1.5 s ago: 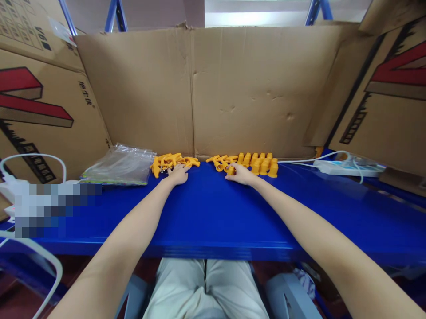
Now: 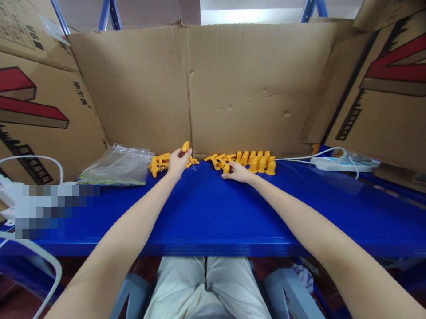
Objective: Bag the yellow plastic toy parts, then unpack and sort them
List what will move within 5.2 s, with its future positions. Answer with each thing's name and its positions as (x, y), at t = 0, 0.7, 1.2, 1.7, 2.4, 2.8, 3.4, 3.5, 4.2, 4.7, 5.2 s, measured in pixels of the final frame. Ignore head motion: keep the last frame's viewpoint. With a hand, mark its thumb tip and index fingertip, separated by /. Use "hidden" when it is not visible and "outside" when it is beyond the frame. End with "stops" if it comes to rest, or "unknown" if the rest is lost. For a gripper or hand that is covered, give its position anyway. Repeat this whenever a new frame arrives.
yellow toy part with threaded shaft: (185, 149) (195, 156) (202, 170) stops
yellow plastic toy sleeve: (226, 168) (223, 169) stops
left hand: (191, 149)/(189, 153) (196, 153)/(196, 157) (204, 166)/(203, 162) (200, 174)/(203, 170) (199, 175)/(200, 170) (199, 174)/(200, 170) (200, 174)/(200, 169) (200, 174)/(199, 169) (202, 173)/(198, 168) stops
right hand: (222, 176)/(224, 171) (222, 175)/(221, 170) (220, 174)/(217, 167) (219, 175)/(214, 168) (220, 169)/(221, 169) (220, 164)/(222, 170) (221, 160)/(224, 173) (221, 160)/(224, 172) (221, 169)/(221, 166) (220, 166)/(221, 168) (216, 173)/(217, 169)

